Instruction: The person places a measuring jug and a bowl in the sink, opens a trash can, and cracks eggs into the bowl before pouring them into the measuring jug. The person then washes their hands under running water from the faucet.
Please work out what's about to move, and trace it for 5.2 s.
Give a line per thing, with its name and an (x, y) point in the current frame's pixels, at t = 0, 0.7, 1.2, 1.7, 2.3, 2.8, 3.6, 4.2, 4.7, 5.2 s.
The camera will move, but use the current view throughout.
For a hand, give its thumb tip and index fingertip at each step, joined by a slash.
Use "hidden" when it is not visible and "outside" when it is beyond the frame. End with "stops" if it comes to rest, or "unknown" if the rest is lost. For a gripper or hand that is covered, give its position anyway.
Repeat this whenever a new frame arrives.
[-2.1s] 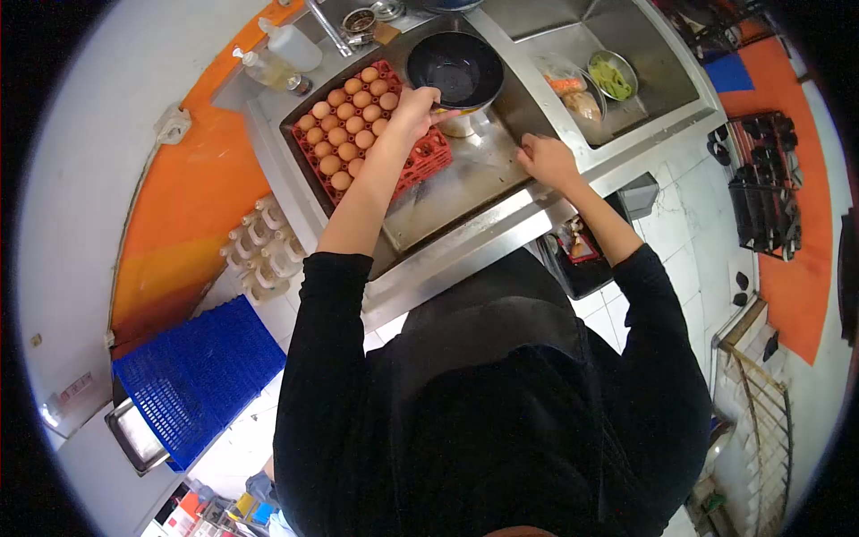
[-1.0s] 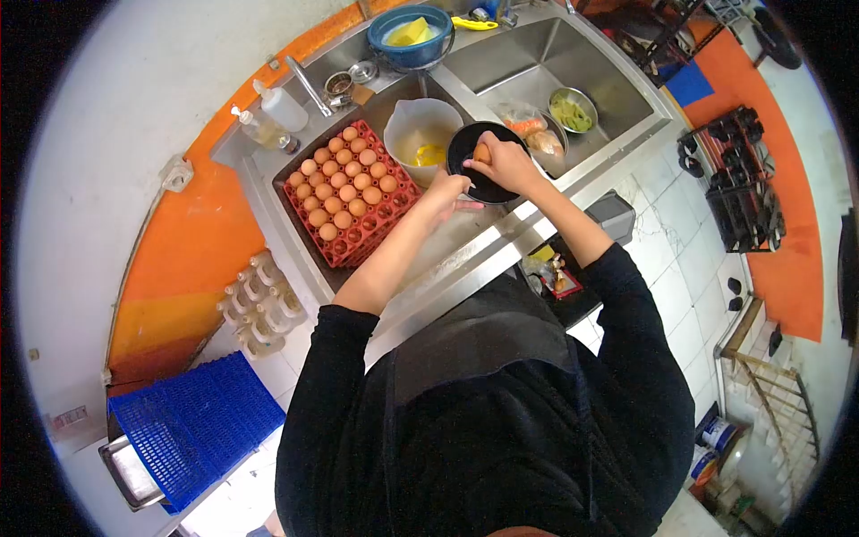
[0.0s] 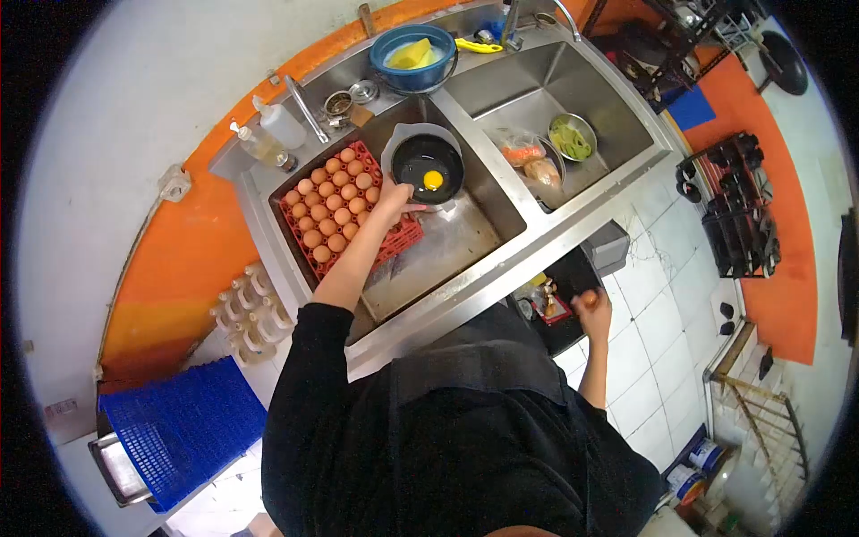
black bowl: (427, 169) (408, 153) (386, 177) (311, 239) (333, 256) (355, 264) (356, 275) (429, 237) (460, 183) (453, 195)
translucent plastic measuring jug: (419, 145) (437, 169) (449, 198) stops
brown egg: (382, 210) (382, 210) (382, 210) (379, 210) (435, 277) (397, 253) (336, 261) (492, 248) hidden hidden
left hand: (411, 191)/(403, 169) (397, 174)/(375, 151) (382, 202)/(366, 193) (311, 266)/(312, 256) (330, 284)/(327, 270) (352, 292)/(337, 275) (351, 304)/(339, 282) (412, 269)/(416, 248) (436, 197)/(443, 170) (457, 220)/(423, 196)
right hand: (578, 300)/(598, 288) (446, 191)/(472, 179) (394, 223)/(394, 200) (379, 207)/(375, 202) (427, 282)/(431, 271) (382, 265)/(380, 256) (328, 284)/(321, 255) (474, 263)/(479, 244) (586, 303)/(613, 286) (361, 223)/(355, 207)

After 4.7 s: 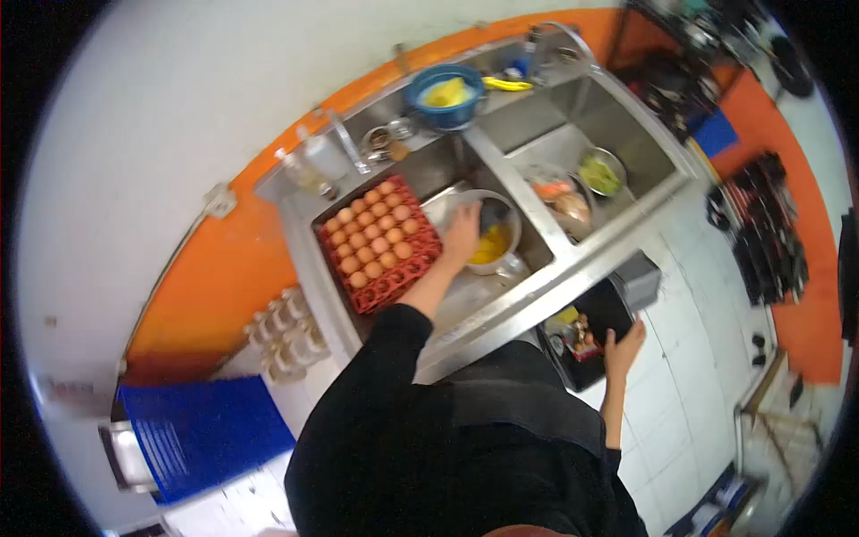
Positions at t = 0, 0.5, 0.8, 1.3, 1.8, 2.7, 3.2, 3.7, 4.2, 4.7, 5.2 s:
black bowl: (491, 216) (484, 226) (476, 229) (457, 227) (457, 226) (530, 237) (535, 251) (472, 221) (472, 217) (470, 227) (468, 224)
brown egg: (403, 250) (401, 251) (403, 252) (500, 228) (539, 263) (523, 224) (543, 235) hidden hidden hidden hidden
brown egg: (388, 260) (388, 260) (388, 260) (388, 260) (388, 260) (388, 260) (388, 260) (388, 260) (388, 260) (384, 261) (505, 236)
left hand: (469, 229)/(476, 203) (488, 250)/(456, 227) (480, 253)/(446, 240) (457, 250)/(433, 238) (457, 247)/(432, 233) (520, 256)/(518, 241) (520, 274)/(524, 257) (454, 236)/(440, 208) (469, 236)/(452, 211) (474, 247)/(447, 226) (462, 246)/(444, 223)
right hand: (612, 332)/(638, 314) (397, 250)/(392, 236) (395, 259)/(390, 239) (504, 206)/(485, 210) (533, 265)/(538, 258) (511, 234)/(525, 216) (533, 249)/(549, 230) (590, 341)/(615, 312) (382, 264)/(375, 248) (382, 269)/(374, 250) (510, 217)/(490, 228)

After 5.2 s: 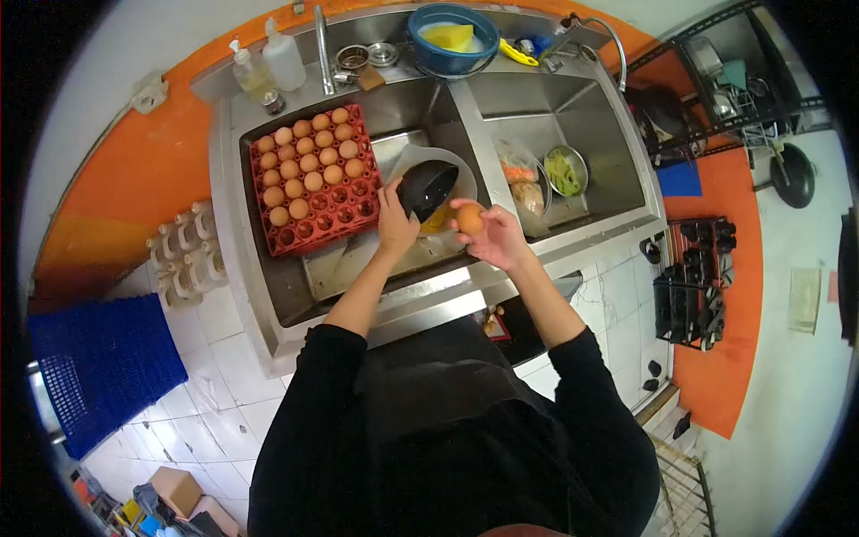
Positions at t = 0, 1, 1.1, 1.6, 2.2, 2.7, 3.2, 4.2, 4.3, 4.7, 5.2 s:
black bowl: (427, 188) (465, 222) (476, 229) (482, 240) (472, 257) (431, 197) (441, 188) (417, 180) (421, 182) (426, 196) (431, 199)
brown egg: (470, 219) (501, 225) (493, 222) (478, 221) (494, 245) hidden hidden hidden hidden hidden hidden
brown egg: (298, 208) (298, 208) (298, 208) (298, 208) (298, 208) (298, 208) (298, 208) (475, 211) (494, 225) (482, 248) (483, 249)
left hand: (411, 210)/(400, 178) (445, 239)/(429, 209) (456, 248)/(440, 217) (456, 261)/(446, 226) (446, 279)/(445, 242) (407, 200)/(407, 167) (433, 213)/(414, 177) (404, 201)/(385, 172) (407, 202)/(388, 172) (409, 213)/(392, 183) (414, 214)/(395, 186)
right hand: (487, 203)/(459, 206) (488, 230)/(491, 221) (480, 231)/(489, 219) (463, 234)/(483, 215) (479, 256)/(500, 237) (517, 328)/(541, 320) (327, 211)/(325, 188) (490, 212)/(462, 190) (498, 213)/(481, 210) (477, 251)/(484, 245) (482, 250)/(488, 244)

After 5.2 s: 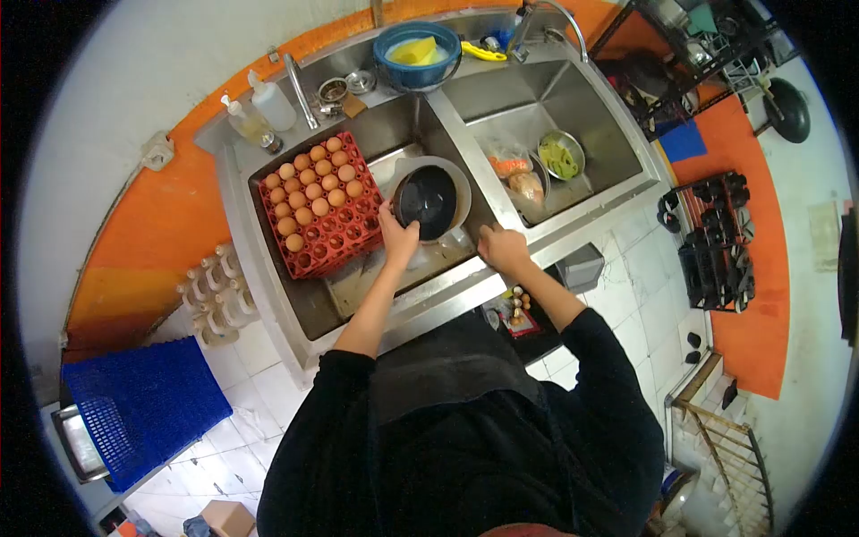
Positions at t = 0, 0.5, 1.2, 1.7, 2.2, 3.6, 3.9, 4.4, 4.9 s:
black bowl: (425, 203) (456, 209) (495, 217) (488, 227) (421, 195) (409, 191) (400, 188) (402, 191) (415, 199)
brown egg: (485, 242) (483, 212) (491, 209) (495, 217) (558, 308) hidden hidden hidden hidden
brown egg: (295, 243) (295, 243) (295, 243) (295, 243) (295, 243) (434, 191) (491, 210) (481, 240) (481, 233)
left hand: (412, 220)/(391, 198) (440, 229)/(420, 205) (475, 238)/(461, 209) (466, 248)/(456, 219) (406, 206)/(394, 175) (409, 211)/(380, 193) (393, 208)/(368, 190) (393, 212)/(369, 193) (404, 219)/(381, 200)
right hand: (482, 242)/(487, 236) (467, 222)/(471, 212) (474, 217)/(490, 198) (481, 222)/(499, 200) (543, 309)/(566, 297) (452, 180)/(424, 173) (493, 193)/(481, 197) (477, 241)/(483, 237) (477, 234)/(485, 229)

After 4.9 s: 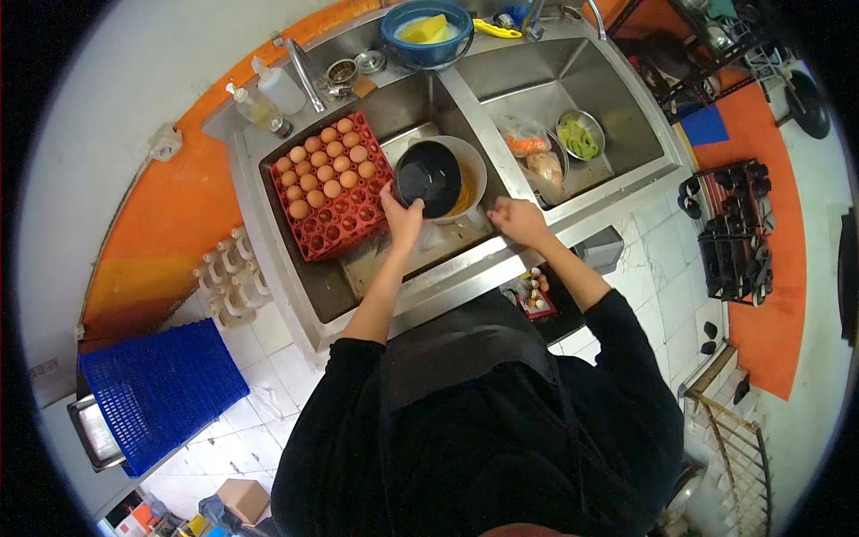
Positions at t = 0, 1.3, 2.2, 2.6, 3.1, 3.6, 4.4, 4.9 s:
black bowl: (428, 180) (490, 205) (453, 185) (437, 175) (447, 173) (429, 172) (429, 177) (490, 204)
brown egg: (497, 215) (497, 186) hidden hidden hidden hidden hidden hidden
brown egg: (366, 169) (366, 169) (366, 169) (362, 169) (358, 167) (475, 191) (500, 204) (486, 198)
left hand: (417, 200)/(393, 181) (471, 226)/(458, 198) (437, 193)/(452, 169) (444, 202)/(411, 175) (449, 194)/(425, 169) (426, 193)/(401, 169) (417, 198)/(394, 178) (468, 223)/(453, 193)
right hand: (492, 216)/(500, 211) (478, 195)/(504, 163) (558, 254)/(584, 235) (361, 173)/(357, 164) (353, 173)/(353, 156) (471, 170)/(459, 178) (490, 206)/(498, 200) (469, 201)/(483, 189)

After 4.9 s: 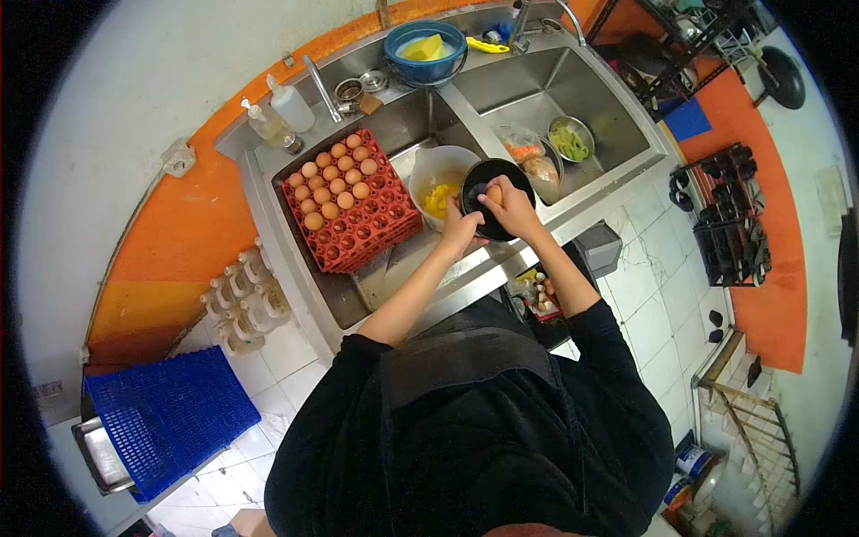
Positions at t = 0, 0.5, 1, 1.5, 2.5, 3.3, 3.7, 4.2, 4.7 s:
black bowl: (498, 200) (495, 205) (460, 190) (460, 177) (442, 174) (438, 189) (493, 193) (499, 199) (487, 197)
brown egg: (494, 195) (496, 186) (566, 233) hidden hidden hidden hidden hidden hidden
brown egg: (361, 191) (361, 191) (361, 191) (361, 191) (464, 192) (505, 223) (505, 186) stops
left hand: (480, 217)/(463, 193) (478, 225)/(464, 201) (445, 207)/(429, 174) (458, 198)/(456, 169) (438, 198)/(418, 175) (427, 208)/(406, 188) (478, 213)/(461, 189) (484, 222)/(467, 194) (470, 221)/(458, 194)
right hand: (480, 196)/(491, 185) (481, 194)/(502, 175) (550, 234)/(563, 224) (441, 200)/(441, 178) (465, 186)/(451, 183) (499, 217)/(505, 209) (492, 189)/(497, 178) (489, 193)/(501, 172) (489, 192)/(502, 168)

